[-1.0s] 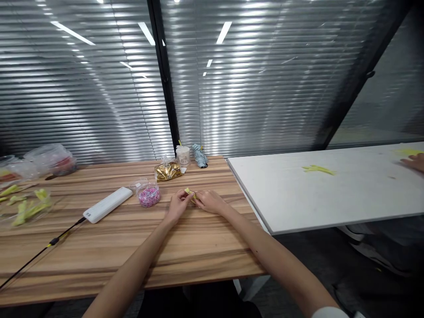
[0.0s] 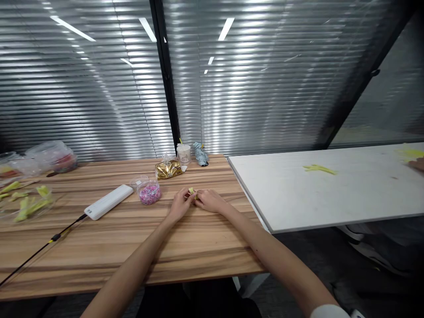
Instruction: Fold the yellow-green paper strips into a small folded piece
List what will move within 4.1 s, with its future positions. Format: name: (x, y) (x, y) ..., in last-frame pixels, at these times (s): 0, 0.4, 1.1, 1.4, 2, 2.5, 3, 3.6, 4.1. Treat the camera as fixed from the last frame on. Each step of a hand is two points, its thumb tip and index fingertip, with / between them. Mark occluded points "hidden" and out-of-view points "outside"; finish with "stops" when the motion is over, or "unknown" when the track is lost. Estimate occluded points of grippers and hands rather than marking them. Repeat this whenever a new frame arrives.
yellow-green folded paper strip: (192, 191) (192, 190) (192, 191) (191, 191) (186, 189) (193, 188) (192, 189) (193, 189) (183, 181)
left hand: (197, 194)/(197, 196) (197, 194)/(196, 197) (196, 193)/(195, 197) (195, 194)/(191, 199) (193, 191)/(191, 194) (189, 189)/(188, 186) (187, 187)/(186, 188) (191, 189)/(188, 187) (181, 186)/(178, 186)
right hand: (196, 201)/(196, 198) (196, 200)/(197, 198) (195, 201)/(196, 198) (195, 201)/(197, 198) (194, 195)/(196, 194) (197, 194)/(199, 192) (196, 193)/(198, 190) (199, 192)/(199, 191) (193, 196)/(194, 185)

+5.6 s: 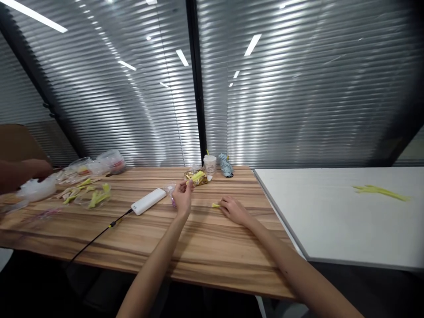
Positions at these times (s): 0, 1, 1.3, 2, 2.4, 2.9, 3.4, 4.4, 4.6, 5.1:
yellow-green paper strip: (216, 206) (216, 206) (216, 206) (218, 197) (290, 175) hidden hidden hidden hidden hidden
bunch of yellow-green paper strips: (380, 191) (380, 191) (380, 191) (380, 191) (380, 191) (375, 188) (372, 188) (370, 191) (366, 195) (324, 201)
clear tub of pink and purple beads: (174, 199) (174, 199) (174, 199) (178, 197) (180, 197) (180, 200) (181, 200) (183, 201) stops
right hand: (221, 207)/(220, 208) (222, 207)/(219, 206) (222, 207)/(219, 206) (223, 201)/(219, 199) (295, 181)/(290, 179) (369, 196)/(374, 187) (363, 193)/(365, 188) (373, 195)/(373, 191) (376, 199)/(374, 197) (338, 207)/(333, 204)

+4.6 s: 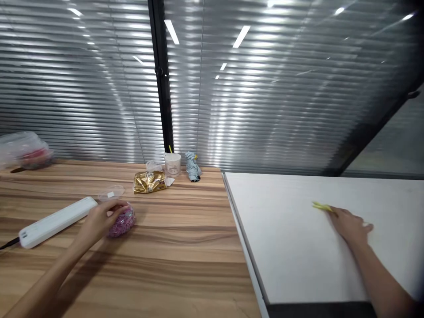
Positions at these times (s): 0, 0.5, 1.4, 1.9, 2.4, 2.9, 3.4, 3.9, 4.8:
bunch of yellow-green paper strips: (323, 208) (290, 216) (162, 230) (164, 226) (168, 224) (170, 224) (166, 225) stops
clear tub of pink and purple beads: (121, 220) (120, 223) (112, 225) stops
left hand: (126, 208)/(128, 207) (129, 206)/(134, 205) (160, 226)/(167, 224) (156, 222)/(166, 220) (159, 217)/(164, 211) (165, 222)/(167, 228) (164, 223)/(167, 228) (167, 227)/(172, 227) (167, 229)/(171, 222)
right hand: (329, 210)/(327, 207) (301, 222)/(296, 218) (177, 226)/(171, 220) (179, 222)/(176, 221) (183, 220)/(178, 220) (180, 220)/(178, 219) (174, 226)/(172, 213) (173, 227)/(172, 222) (174, 227)/(173, 226)

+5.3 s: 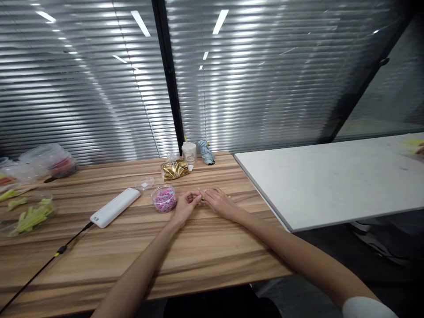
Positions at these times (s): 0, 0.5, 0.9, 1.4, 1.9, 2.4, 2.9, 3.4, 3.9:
left hand: (202, 196)/(200, 196) (202, 197)/(201, 195) (204, 199)/(203, 197) (204, 199)/(203, 193) (201, 195)/(199, 192) (197, 193)/(196, 191) (197, 192)/(195, 189) (199, 193)/(199, 186) (197, 192)/(198, 185)

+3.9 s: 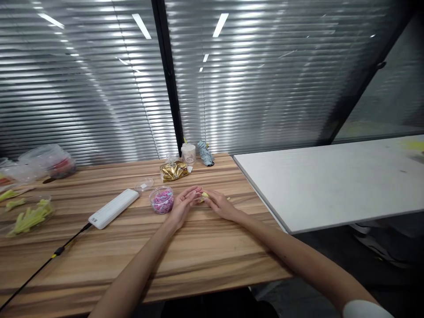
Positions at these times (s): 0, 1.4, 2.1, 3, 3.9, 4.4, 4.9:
left hand: (196, 194)/(198, 187) (197, 200)/(195, 184) (194, 198)/(197, 197) (200, 200)/(200, 192) (201, 202)/(204, 195) stops
right hand: (206, 200)/(198, 193) (201, 205)/(200, 211) (203, 205)/(203, 209) (203, 201)/(199, 203) (201, 206)/(198, 210) (201, 207)/(199, 211) (201, 207)/(193, 201)

